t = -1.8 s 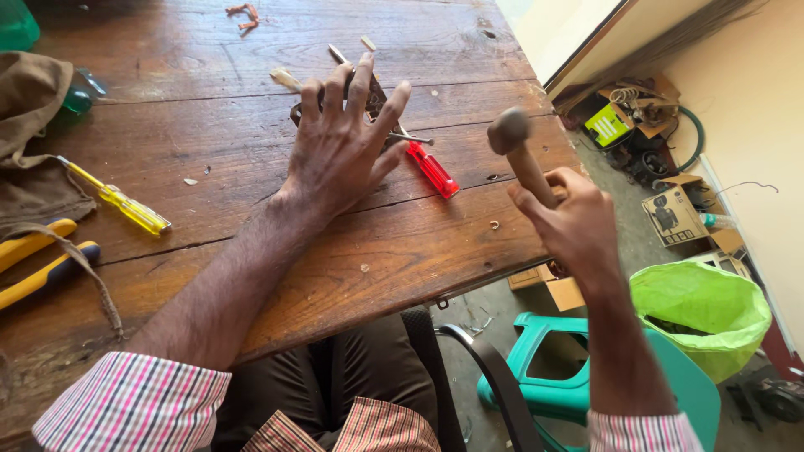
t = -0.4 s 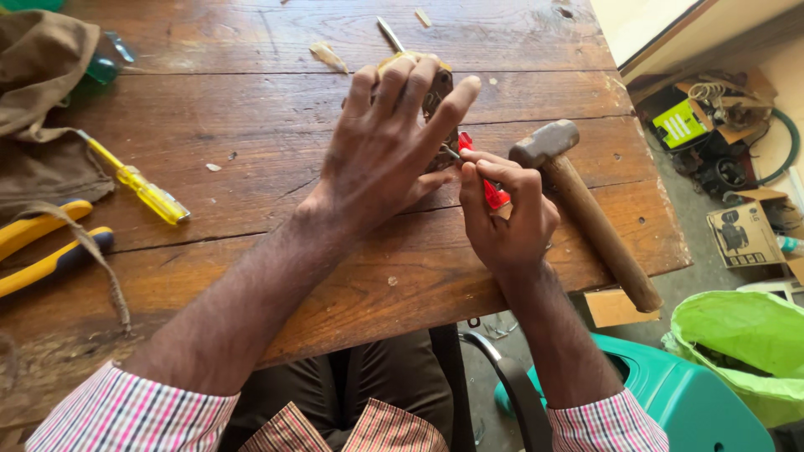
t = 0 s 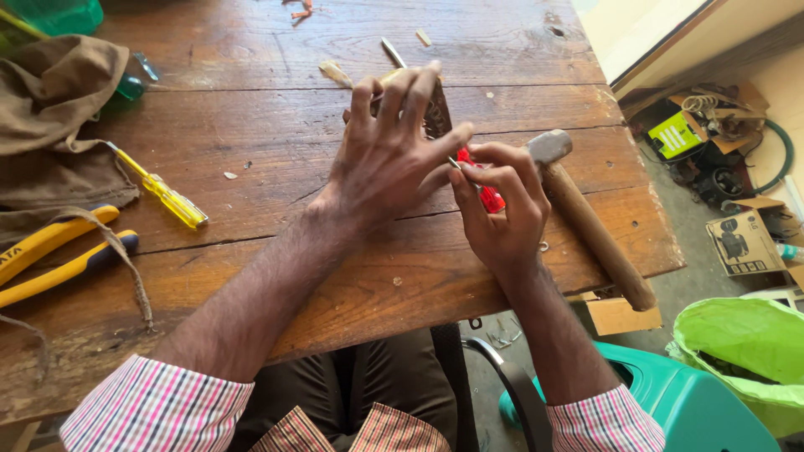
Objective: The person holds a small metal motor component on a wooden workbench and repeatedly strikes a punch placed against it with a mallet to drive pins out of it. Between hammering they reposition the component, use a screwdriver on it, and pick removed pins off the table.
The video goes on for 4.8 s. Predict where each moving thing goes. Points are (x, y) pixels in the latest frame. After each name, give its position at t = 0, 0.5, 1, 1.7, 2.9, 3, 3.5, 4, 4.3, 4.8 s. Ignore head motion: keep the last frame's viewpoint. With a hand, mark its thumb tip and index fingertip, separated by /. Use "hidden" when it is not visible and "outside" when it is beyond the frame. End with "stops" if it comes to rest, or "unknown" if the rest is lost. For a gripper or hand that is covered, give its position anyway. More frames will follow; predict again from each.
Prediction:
wooden-handled hammer: (580, 211) (571, 194) (579, 211) (588, 225) (544, 207) (515, 212) (510, 194) (598, 180) (501, 192) (579, 190)
square metal motor stator: (402, 119) (392, 112) (393, 110) (390, 109) (392, 106) (390, 102) (395, 96) (388, 95) (387, 86) (401, 103)
long steel nail punch: (459, 167) (462, 137) (465, 140) (460, 142) (465, 131) (462, 115) (460, 116) (457, 117) (451, 96) (455, 108)
left hand: (459, 170)/(460, 123) (450, 142)/(442, 134) (445, 138)/(441, 136) (454, 136)/(436, 138) (454, 127)/(437, 125) (456, 123)/(438, 121) (447, 119)/(441, 114) (449, 110)/(433, 115) (459, 113)/(445, 84) (426, 102)/(404, 25)
right hand: (455, 170)/(470, 167) (556, 205)/(589, 190) (561, 240)/(550, 251) (568, 261)/(551, 271) (522, 249)/(509, 264) (514, 246)/(506, 266) (515, 242)/(502, 262) (568, 226)/(537, 245) (498, 229)/(492, 250) (575, 202)/(604, 197)

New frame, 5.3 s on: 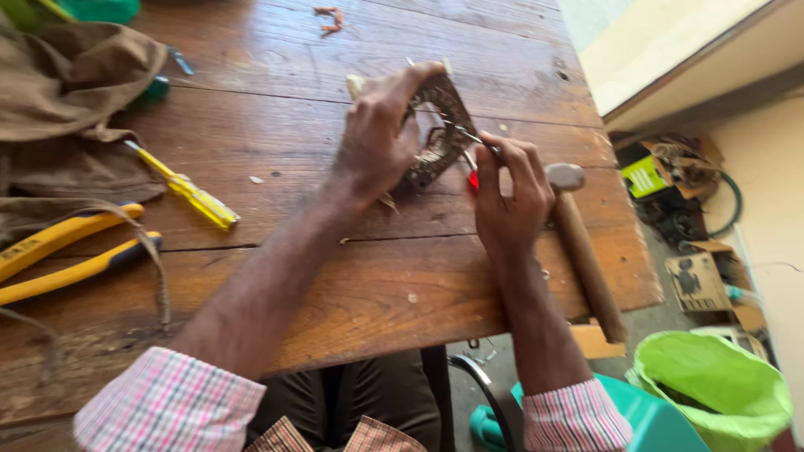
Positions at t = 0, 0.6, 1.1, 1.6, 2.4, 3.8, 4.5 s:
square metal motor stator: (423, 129) (405, 155) (409, 156) (398, 148) (401, 156) (398, 148) (409, 148)
long steel nail punch: (469, 134) (428, 195) (431, 186) (451, 198) (457, 192) (437, 183) (455, 176)
left hand: (416, 107)/(439, 62) (410, 131)/(442, 93) (456, 144)/(442, 102) (441, 125)/(424, 87) (436, 137)/(424, 98) (423, 126)/(435, 80) (429, 186)/(461, 131)
right hand: (481, 147)/(488, 133) (421, 206)/(436, 201) (424, 203)/(437, 201) (452, 203)/(463, 206) (472, 204)/(489, 196) (450, 198)/(468, 204) (463, 180)/(475, 184)

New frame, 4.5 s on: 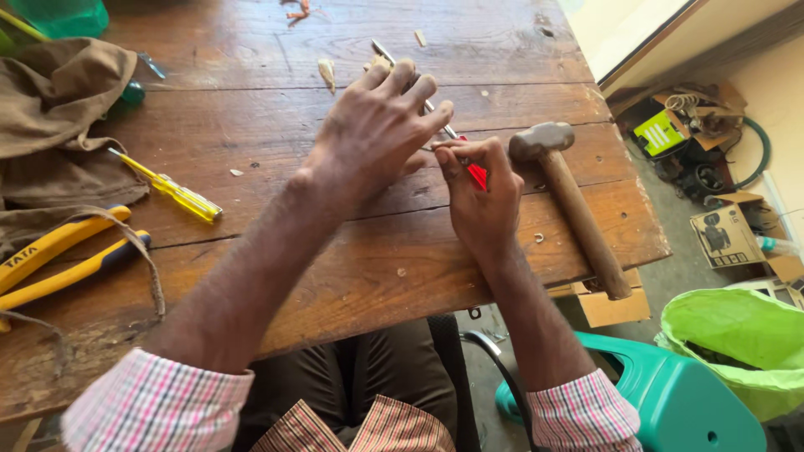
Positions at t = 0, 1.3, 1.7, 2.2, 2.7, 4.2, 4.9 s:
wooden-handled hammer: (573, 203) (573, 203) (573, 203) (573, 203) (566, 181) (504, 229) (450, 236)
square metal motor stator: (389, 126) (338, 123) (339, 129) (332, 142) (332, 134) (339, 136) (340, 132)
long steel nail punch: (433, 147) (351, 90) (366, 74) (360, 106) (374, 119) (397, 133) (391, 130)
left hand: (415, 162)/(439, 102) (379, 108)/(366, 97) (382, 98)/(364, 98) (378, 130)/(379, 112) (387, 123)/(390, 99) (396, 132)/(402, 104) (397, 135)/(401, 105)
right hand: (442, 150)/(455, 153) (442, 154)/(455, 146) (441, 152)/(454, 141) (513, 151)/(529, 138) (556, 190)/(583, 205) (458, 257)/(470, 269) (432, 264)/(443, 271)

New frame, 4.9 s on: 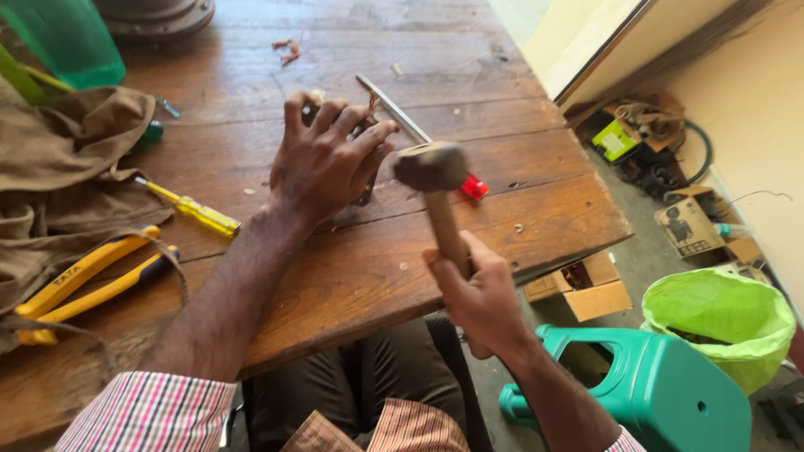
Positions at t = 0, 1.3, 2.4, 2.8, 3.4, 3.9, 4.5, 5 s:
wooden-handled hammer: (445, 226) (522, 225) (522, 225) (522, 225) (532, 209) (553, 206) (462, 250) (459, 252)
square metal motor stator: (339, 151) (351, 162) (358, 153) (360, 154) (357, 153) (354, 152) stops
long steel nail punch: (383, 146) (390, 162) (386, 184) (380, 183) (402, 186) (400, 188) (397, 184) (396, 180)
left hand: (389, 149)/(390, 124) (396, 170)/(385, 160) (392, 198)/(382, 115) (391, 190)/(379, 119) (387, 182)/(402, 154) (379, 177)/(401, 158) (379, 175)/(399, 151) (392, 186)/(396, 150)
right hand: (431, 254)/(441, 262) (440, 178)/(452, 151) (417, 202)/(429, 188) (403, 199)/(414, 193) (510, 192)/(530, 185) (548, 219)/(528, 227) (443, 271)/(457, 281) (438, 274)/(452, 281)

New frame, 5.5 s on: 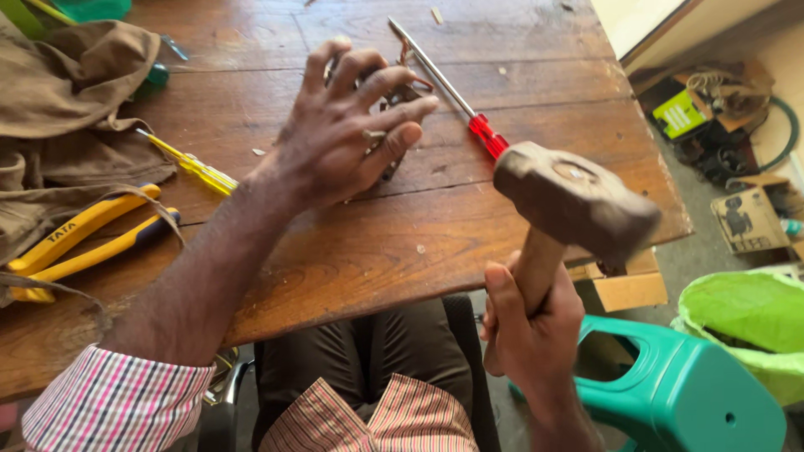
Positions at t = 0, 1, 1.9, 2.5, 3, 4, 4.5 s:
wooden-handled hammer: (543, 255) (497, 266) (477, 252) (485, 207) (475, 226) (527, 212) (598, 186)
square metal motor stator: (371, 118) (374, 114) (374, 105) (374, 101) (375, 101) (379, 115) (374, 123)
long steel nail punch: (376, 134) (381, 129) (406, 147) (412, 147) (415, 148) (416, 155) (411, 161)
left hand: (418, 129)/(423, 103) (416, 137)/(431, 103) (425, 148)/(430, 109) (420, 150)/(438, 102) (421, 157)/(438, 102) (398, 143)/(395, 35) (356, 60)/(347, 64)
right hand: (495, 271)/(503, 283) (461, 278)/(470, 282) (445, 270)/(456, 273) (463, 241)/(486, 251) (457, 246)/(480, 247) (497, 234)/(515, 243) (576, 194)/(622, 192)

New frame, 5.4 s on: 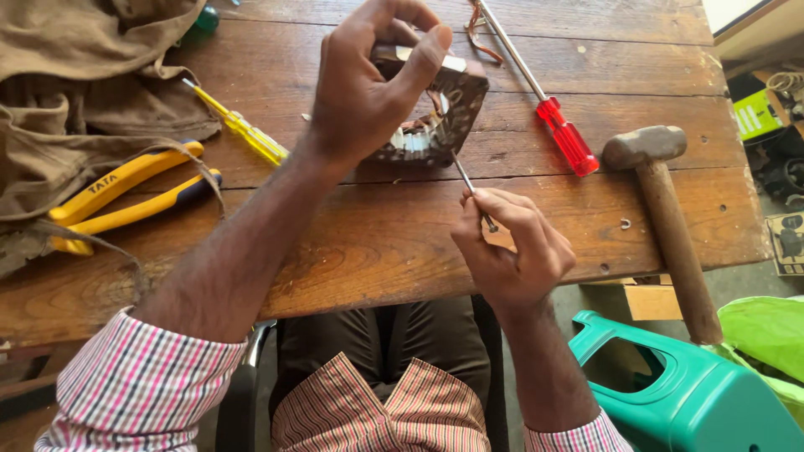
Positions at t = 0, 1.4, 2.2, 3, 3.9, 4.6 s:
wooden-handled hammer: (666, 223) (666, 223) (542, 300) (562, 228) (607, 229) (546, 154)
square metal motor stator: (421, 109) (410, 98) (413, 93) (396, 73) (390, 53) (388, 44)
long steel nail punch: (472, 191) (473, 182) (478, 169) (468, 118) (460, 86) (461, 74)
left hand: (444, 32)/(436, 30) (440, 150)/(447, 152) (461, 137)/(444, 141) (472, 128)/(458, 115) (464, 106)/(451, 88) (464, 96)/(464, 65)
right hand: (467, 196)/(480, 194) (642, 195)/(662, 178) (541, 338)/(506, 329) (531, 269)/(505, 274) (548, 260)/(518, 266) (531, 200)/(519, 216)

